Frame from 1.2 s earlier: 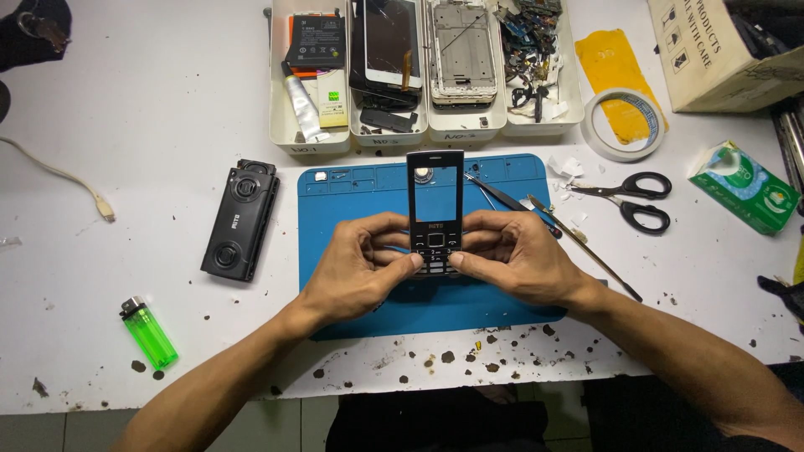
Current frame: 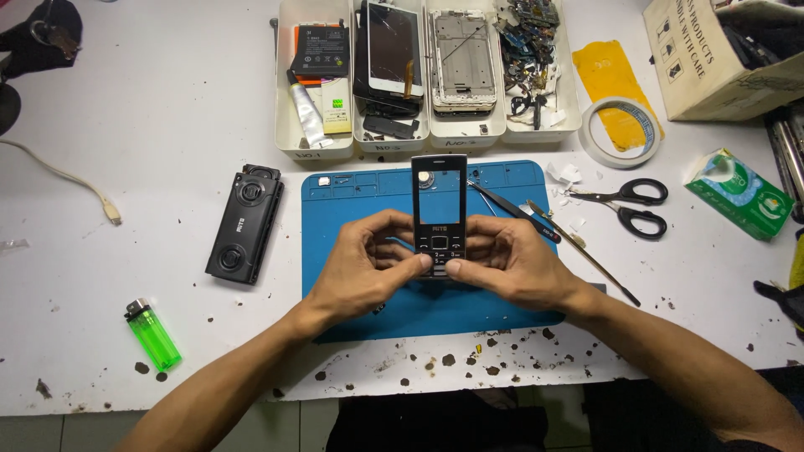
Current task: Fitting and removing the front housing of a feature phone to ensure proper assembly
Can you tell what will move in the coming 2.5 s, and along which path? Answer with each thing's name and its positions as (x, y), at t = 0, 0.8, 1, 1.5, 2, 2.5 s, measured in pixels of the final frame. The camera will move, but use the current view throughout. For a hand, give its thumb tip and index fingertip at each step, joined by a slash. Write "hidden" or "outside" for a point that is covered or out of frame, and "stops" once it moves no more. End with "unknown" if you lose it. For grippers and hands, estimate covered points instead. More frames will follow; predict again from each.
black feature phone front housing with keypad: (440, 218) (439, 221) (438, 231) (440, 230) (434, 228) (442, 239)
left hand: (429, 261)/(429, 232) (420, 251)/(432, 235) (428, 252)/(428, 248) (420, 240)/(435, 245) (417, 235)/(431, 245) (428, 250)/(430, 260)
right hand: (446, 268)/(430, 244) (452, 253)/(435, 249) (453, 249)/(448, 260) (454, 238)/(447, 265) (465, 235)/(438, 240) (453, 303)/(465, 170)

